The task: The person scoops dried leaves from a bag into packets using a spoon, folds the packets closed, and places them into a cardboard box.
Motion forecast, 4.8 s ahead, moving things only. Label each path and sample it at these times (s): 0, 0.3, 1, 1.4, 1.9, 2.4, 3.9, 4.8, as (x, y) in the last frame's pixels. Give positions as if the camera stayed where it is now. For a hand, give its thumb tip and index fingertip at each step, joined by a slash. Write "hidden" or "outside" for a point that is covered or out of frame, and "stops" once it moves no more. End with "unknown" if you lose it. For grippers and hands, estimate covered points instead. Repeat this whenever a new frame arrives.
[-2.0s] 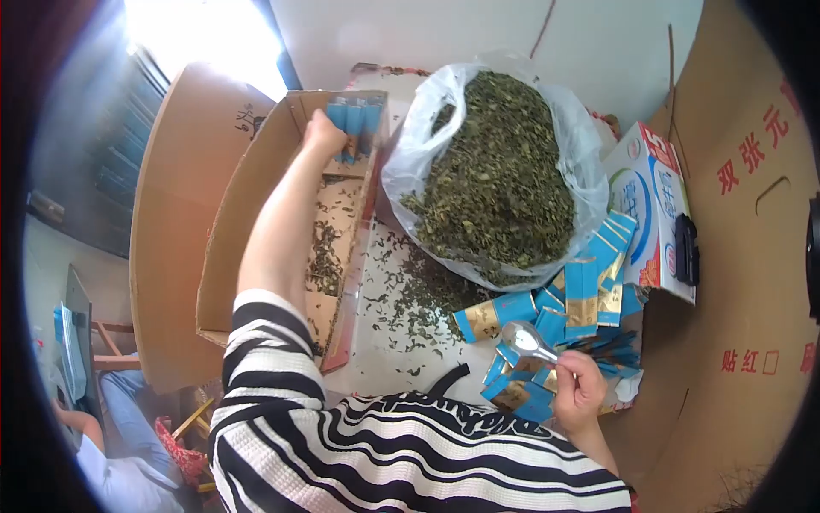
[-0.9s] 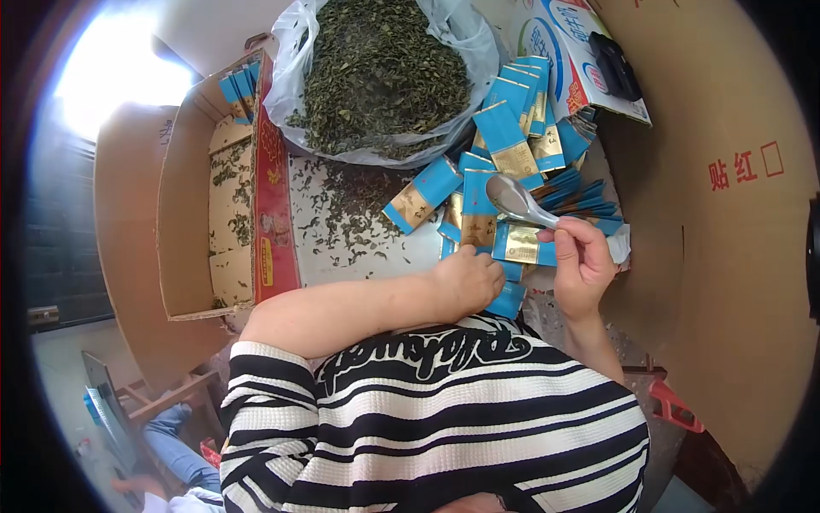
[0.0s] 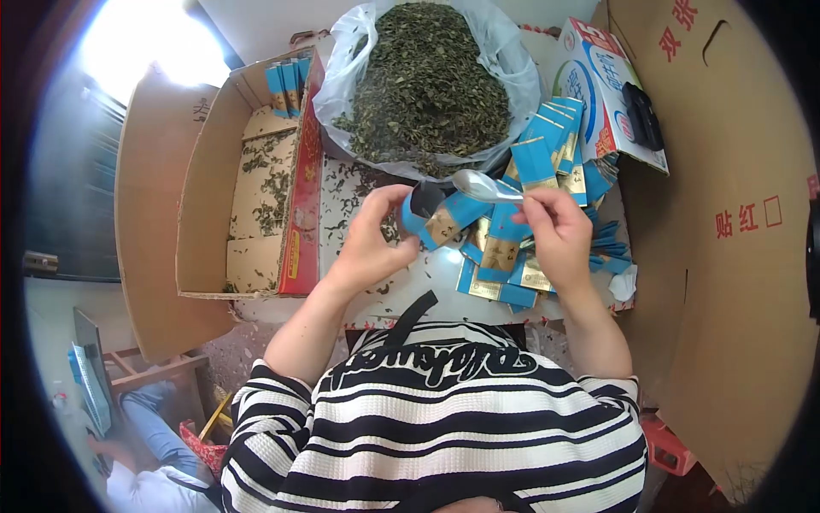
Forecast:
metal spoon: (488, 190) (466, 146) (443, 135) (448, 141) (431, 172) (439, 160) (449, 140) (420, 176)
blue and gold packet: (420, 213) (390, 199) (390, 177) (399, 176) (407, 187) (402, 198) (405, 188) (405, 200)
left hand: (414, 242)/(414, 194) (386, 225)/(378, 181) (393, 206)/(377, 166) (396, 207)/(383, 167) (407, 213)/(390, 166) (414, 215)/(390, 176) (418, 214)/(394, 166) (420, 226)/(392, 180)
right hand: (531, 201)/(526, 195) (492, 139)/(490, 135) (460, 130)/(456, 130) (485, 140)/(480, 141) (465, 181)/(451, 172) (481, 185)/(461, 171) (486, 138)/(481, 136) (461, 209)/(451, 194)

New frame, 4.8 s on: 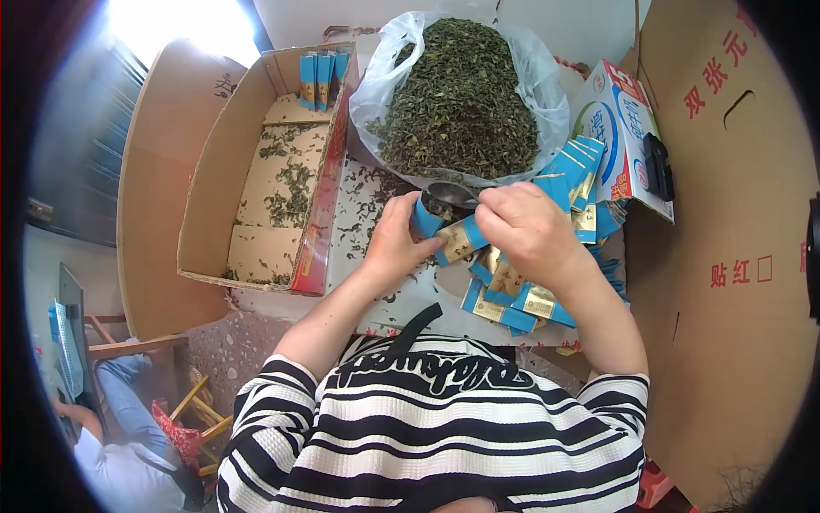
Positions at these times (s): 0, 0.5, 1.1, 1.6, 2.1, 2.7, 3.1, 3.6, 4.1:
metal spoon: (459, 198) (457, 205) (490, 216) (480, 246) (475, 247) (487, 252) (513, 267) (517, 275) (489, 216)
blue and gold packet: (429, 215) (426, 220) (387, 190) (264, 78) (287, 82) (293, 77) stops
blue and gold packet: (464, 239) (464, 239) (464, 239) (464, 239) (464, 239) (464, 239) (464, 239) (477, 231) (436, 235)
left hand: (439, 242)/(418, 194) (436, 240)/(418, 196) (401, 225)/(372, 162) (283, 93)/(261, 75) (304, 93)/(283, 81) (307, 77)/(299, 56) (442, 257)/(450, 214) (469, 256)/(460, 220) (435, 266)/(423, 221)
right hand: (492, 235)/(486, 219) (494, 239)/(490, 225) (528, 235)/(528, 231) (515, 262)/(514, 258) (504, 265)/(505, 261) (515, 273)/(516, 267) (537, 291)/(540, 286) (541, 297)/(545, 292) (528, 222)/(523, 219)

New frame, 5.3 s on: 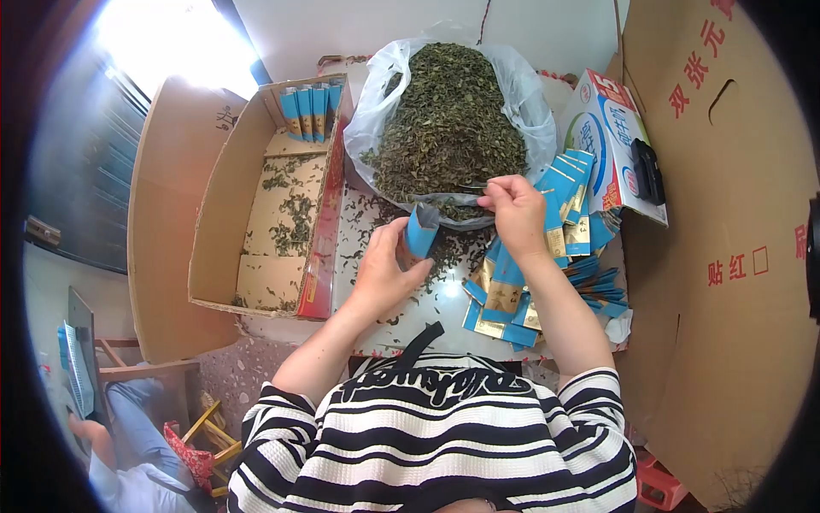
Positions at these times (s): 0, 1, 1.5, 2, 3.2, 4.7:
metal spoon: (466, 195) (455, 213) (501, 185) (465, 176) (449, 216) (466, 184)
right hand: (491, 183)/(487, 184) (486, 240)/(479, 228) (531, 201)/(516, 190) (485, 170)/(481, 174) (483, 252)/(473, 235) (504, 191)/(500, 191)

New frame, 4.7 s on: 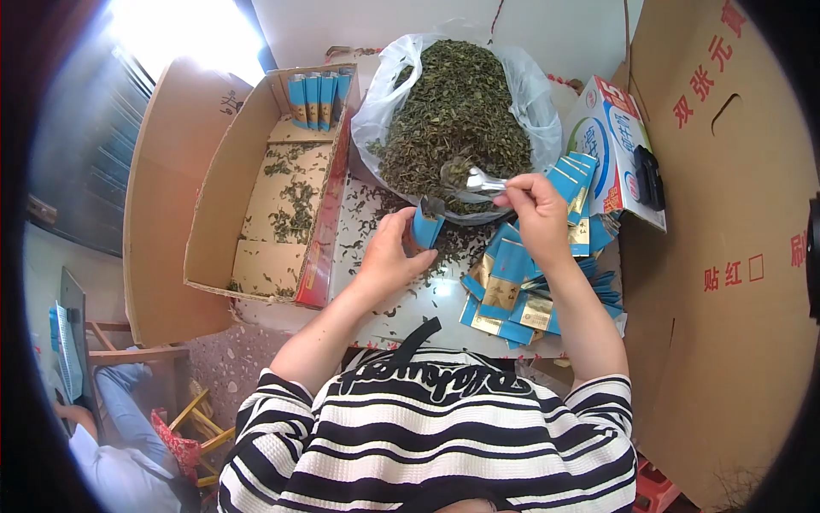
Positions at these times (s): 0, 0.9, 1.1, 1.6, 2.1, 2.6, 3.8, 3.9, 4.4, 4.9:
metal spoon: (473, 178) (467, 250) (438, 278) (429, 272) (431, 275) (439, 276) stops
blue and gold packet: (427, 224) (411, 239) (379, 225) (269, 108) (283, 102) (284, 98) (367, 125) hidden hidden hidden
crumpled white tissue: (613, 329) (613, 329) (613, 329) (613, 329) (613, 329) (613, 329) (613, 329) (613, 329) (616, 329) (615, 351)
left hand: (431, 256)/(411, 210) (414, 264)/(391, 223) (392, 260)/(370, 201) (282, 126)/(266, 109) (292, 114)/(278, 106) (291, 108)/(275, 85) (448, 221)/(479, 175) (454, 235)/(481, 197) (450, 339)/(482, 313) (452, 354)/(486, 330)
right hand: (510, 187)/(506, 187) (494, 273)/(495, 268) (460, 293)/(461, 289) (446, 299)/(442, 291) (454, 302)/(453, 278) (691, 348)/(355, 333) (688, 505)/outside (695, 487)/(691, 501) (610, 332)/(631, 326) (621, 353)/(619, 344)

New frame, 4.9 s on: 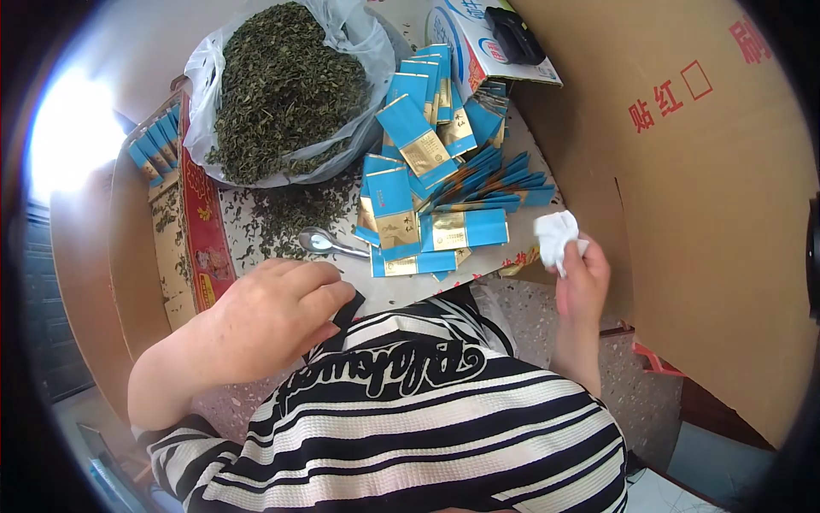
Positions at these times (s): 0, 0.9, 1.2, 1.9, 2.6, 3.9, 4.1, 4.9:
blue and gold packet: (393, 212) (393, 212) (393, 212) (393, 212) (393, 212) (380, 209) (359, 231) (261, 269)
crumpled white tissue: (559, 240) hidden hidden hidden (565, 201) (548, 211) stops
left hand: (328, 333)/(348, 293) (340, 349)/(359, 311) (335, 358)/(352, 318) (332, 354)/(346, 320) (384, 266)/(379, 237) (372, 231)/(357, 236) (362, 275)/(333, 254) (291, 280)/(278, 244)
right hand: (566, 240)/(560, 229) (647, 482)/(670, 486) outside outside (563, 209)/(576, 193) (412, 254)/(419, 217) (381, 259)/(373, 244) (342, 265)/(334, 245)

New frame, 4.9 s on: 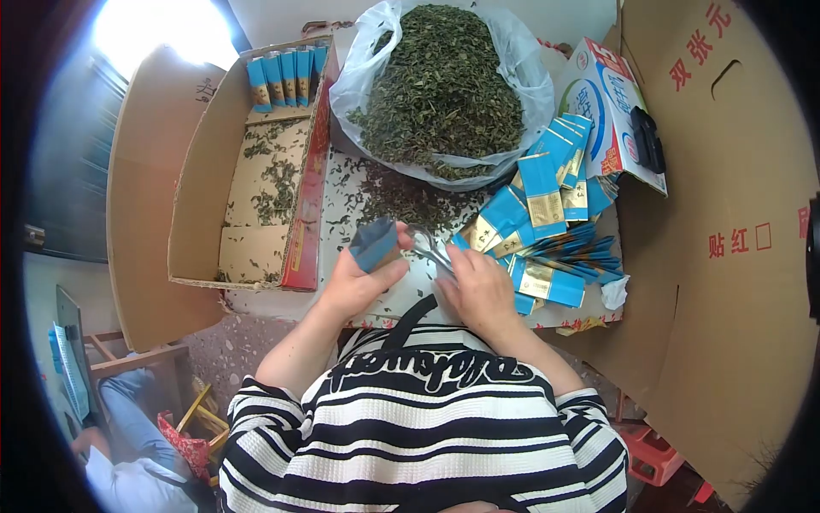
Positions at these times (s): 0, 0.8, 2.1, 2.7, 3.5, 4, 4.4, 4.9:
metal spoon: (432, 250) (445, 238) (431, 144) (482, 156) (462, 141) (466, 167) (453, 182) (466, 169)
blue and gold packet: (375, 245) (396, 235) (394, 240) (400, 222) (405, 193) (407, 193) (416, 209) (411, 216)
left hand: (403, 267)/(400, 230) (394, 245)/(390, 214) (407, 255)/(389, 225) (412, 239)/(391, 207) (426, 211)/(395, 178) (428, 213)/(398, 176) (437, 228)/(410, 191) (429, 229)/(406, 199)
right hand: (448, 273)/(451, 253) (490, 254)/(484, 247) (458, 139)/(454, 138) (504, 151)/(499, 143) (488, 144)/(486, 137) (502, 170)/(497, 163) (490, 197)/(475, 186) (506, 197)/(494, 182)

